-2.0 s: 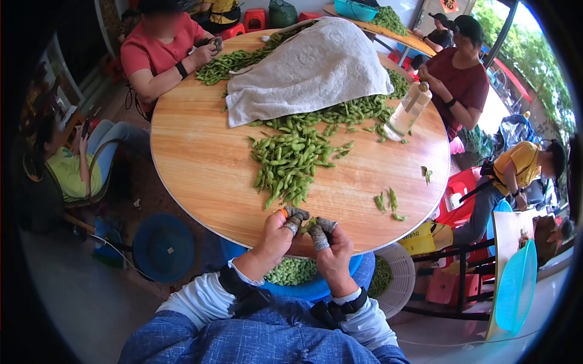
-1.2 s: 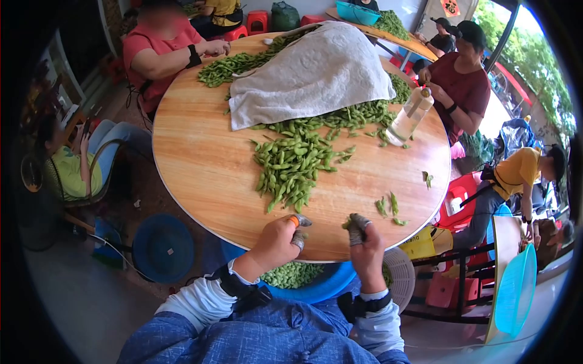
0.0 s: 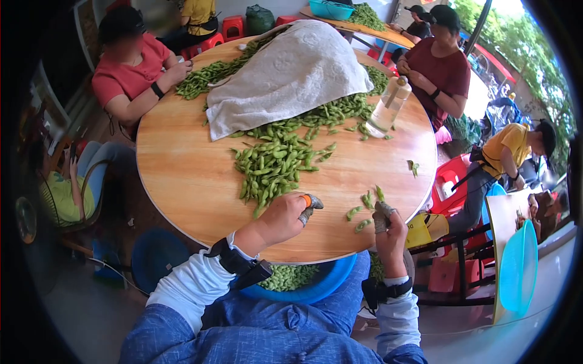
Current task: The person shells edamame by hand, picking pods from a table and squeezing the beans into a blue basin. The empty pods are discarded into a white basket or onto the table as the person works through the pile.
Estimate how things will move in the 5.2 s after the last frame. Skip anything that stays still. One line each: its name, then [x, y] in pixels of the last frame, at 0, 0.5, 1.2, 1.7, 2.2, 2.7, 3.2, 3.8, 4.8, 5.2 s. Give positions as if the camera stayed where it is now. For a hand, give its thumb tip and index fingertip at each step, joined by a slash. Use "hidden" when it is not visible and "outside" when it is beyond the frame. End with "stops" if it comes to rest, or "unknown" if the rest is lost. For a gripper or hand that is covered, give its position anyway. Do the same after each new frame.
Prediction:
green edamame pod: [353, 213] [343, 221] [327, 234] [312, 255] [309, 262] [309, 257] [309, 255] [299, 252] [289, 253] [349, 211]
left hand: [309, 211]/[317, 206] [357, 207]/[359, 201] [314, 230]/[318, 233] [307, 257]/[304, 262] [304, 263]/[301, 268] [308, 263]/[306, 255] [310, 258]/[309, 263] [294, 256]/[299, 255] [289, 258]/[292, 250] [289, 292]/[294, 283]
right hand: [378, 218]/[379, 206] [377, 219]/[381, 211] [341, 242]/[339, 224] [327, 262]/[316, 255] [321, 264]/[313, 260] [318, 262]/[312, 256] [320, 260]/[314, 257] [310, 260]/[305, 255] [299, 255]/[296, 252] [367, 220]/[368, 214]

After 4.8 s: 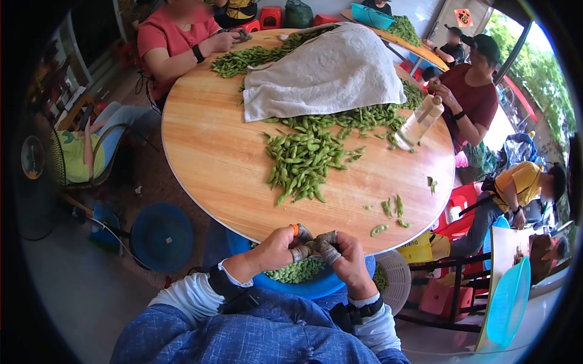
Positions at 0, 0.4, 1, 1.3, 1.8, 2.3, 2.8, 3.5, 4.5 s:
green edamame pod: [312, 244] [374, 213] [384, 205] stops
green edamame pod: hidden hidden [305, 186] [322, 226] [328, 227] [334, 243] [333, 244] [334, 243] [328, 236]
left hand: [309, 250]/[312, 242] [304, 282]/[309, 275] [297, 192]/[298, 190] [309, 231]/[312, 222] [318, 223]/[323, 216] [324, 242]/[328, 224] [325, 244]/[328, 223] [319, 247]/[322, 234] [325, 241]/[326, 243]
right hand: [320, 248]/[318, 245] [387, 225]/[389, 219] [340, 245]/[339, 236] [331, 238]/[329, 223] [327, 239]/[329, 228] [335, 249]/[327, 246] [334, 250]/[329, 243] [338, 248]/[333, 241] [328, 247]/[325, 241]

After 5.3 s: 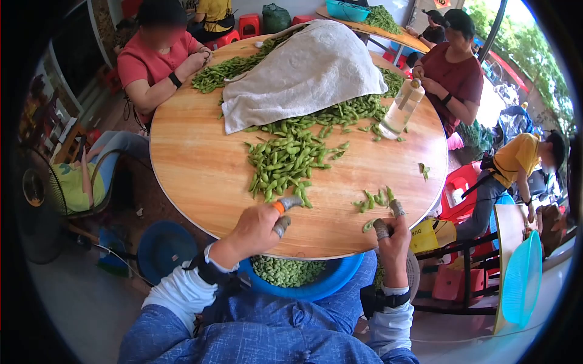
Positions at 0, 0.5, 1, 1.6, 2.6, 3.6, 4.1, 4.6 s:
green edamame pod: hidden hidden [293, 200] [310, 225] [318, 246] [318, 242] [312, 242] [312, 244]
left hand: [288, 223]/[293, 207] [299, 191]/[302, 190] [299, 208]/[293, 199] [308, 225]/[311, 221] [311, 248]/[309, 257] [310, 255]/[312, 247] [314, 252]/[314, 251] [308, 256]/[311, 248]
right hand: [378, 224]/[386, 211] [335, 236]/[336, 218] [377, 229]/[386, 215] [307, 243]/[304, 228] [328, 253]/[318, 248] [321, 248]/[318, 243] [317, 252]/[315, 247] [316, 251]/[313, 250]

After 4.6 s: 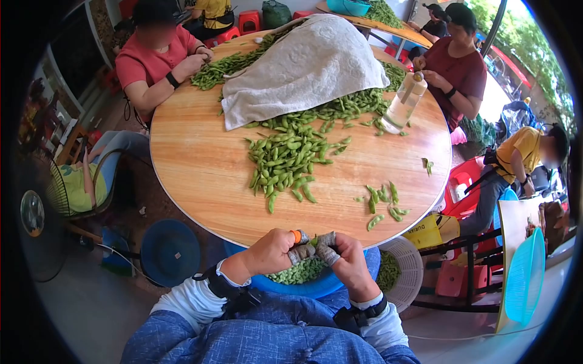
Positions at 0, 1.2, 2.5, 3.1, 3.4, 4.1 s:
green edamame pod: [313, 241] [307, 247] [308, 244] [364, 222] [388, 198] [388, 198]
left hand: [310, 253]/[312, 246] [305, 258]/[312, 248] [304, 253]/[309, 253] [301, 280]/[298, 278] [304, 252]/[305, 240] [288, 238]/[299, 230]
right hand: [318, 248]/[315, 248] [317, 256]/[317, 251] [313, 256]/[310, 249] [367, 229]/[363, 224] [377, 232]/[386, 217] [334, 241]/[337, 224]

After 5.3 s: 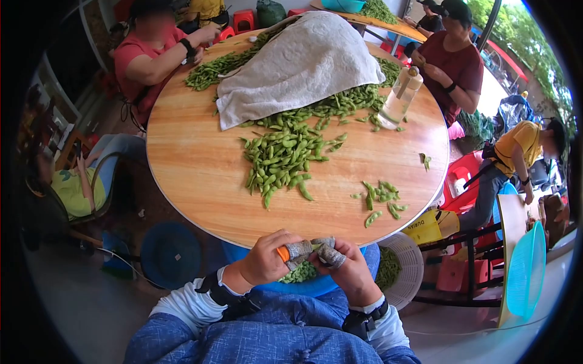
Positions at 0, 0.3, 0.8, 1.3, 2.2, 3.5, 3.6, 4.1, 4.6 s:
bunch of empty edamame pods: [382, 198] [382, 198] [382, 198] [382, 198] [382, 198] [433, 221] hidden hidden hidden
torn edamame husk: [425, 160] [425, 160] [425, 160] [425, 160] [425, 160] [425, 160] [425, 160] [420, 158] [442, 209]
left hand: [298, 258]/[301, 239] [292, 262]/[302, 243] [294, 257]/[301, 241] [293, 256]/[301, 241] [301, 248]/[304, 249] [301, 197]/[302, 191] [303, 193]/[303, 190] [306, 216]/[305, 212] [315, 219]/[313, 217]
right hand: [323, 250]/[314, 248] [322, 248]/[314, 247] [320, 247]/[313, 247] [322, 246]/[313, 245] [316, 262]/[312, 254] [441, 219]/[444, 211] [443, 231]/[445, 225] [413, 164]/[410, 156] [440, 213]/[439, 207]

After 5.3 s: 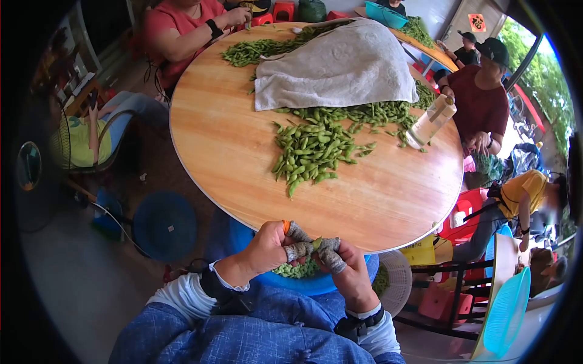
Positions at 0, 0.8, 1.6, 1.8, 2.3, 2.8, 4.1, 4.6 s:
green edamame pod: [315, 244] [304, 252] [309, 253] [315, 250] [311, 258] [311, 265] [322, 262] [318, 254]
left hand: [310, 248]/[308, 246] [300, 255]/[298, 254] [296, 251]/[307, 251] [298, 244]/[310, 254] [302, 256]/[305, 255] [304, 264]/[311, 265] [313, 269]/[323, 257] [311, 261]/[310, 254]
right hand: [324, 254]/[316, 246] [309, 260]/[303, 253] [315, 264]/[308, 252] [321, 262]/[316, 250] [311, 269]/[308, 263] [312, 281]/[318, 280] [331, 268]/[322, 262] [317, 262]/[315, 251]

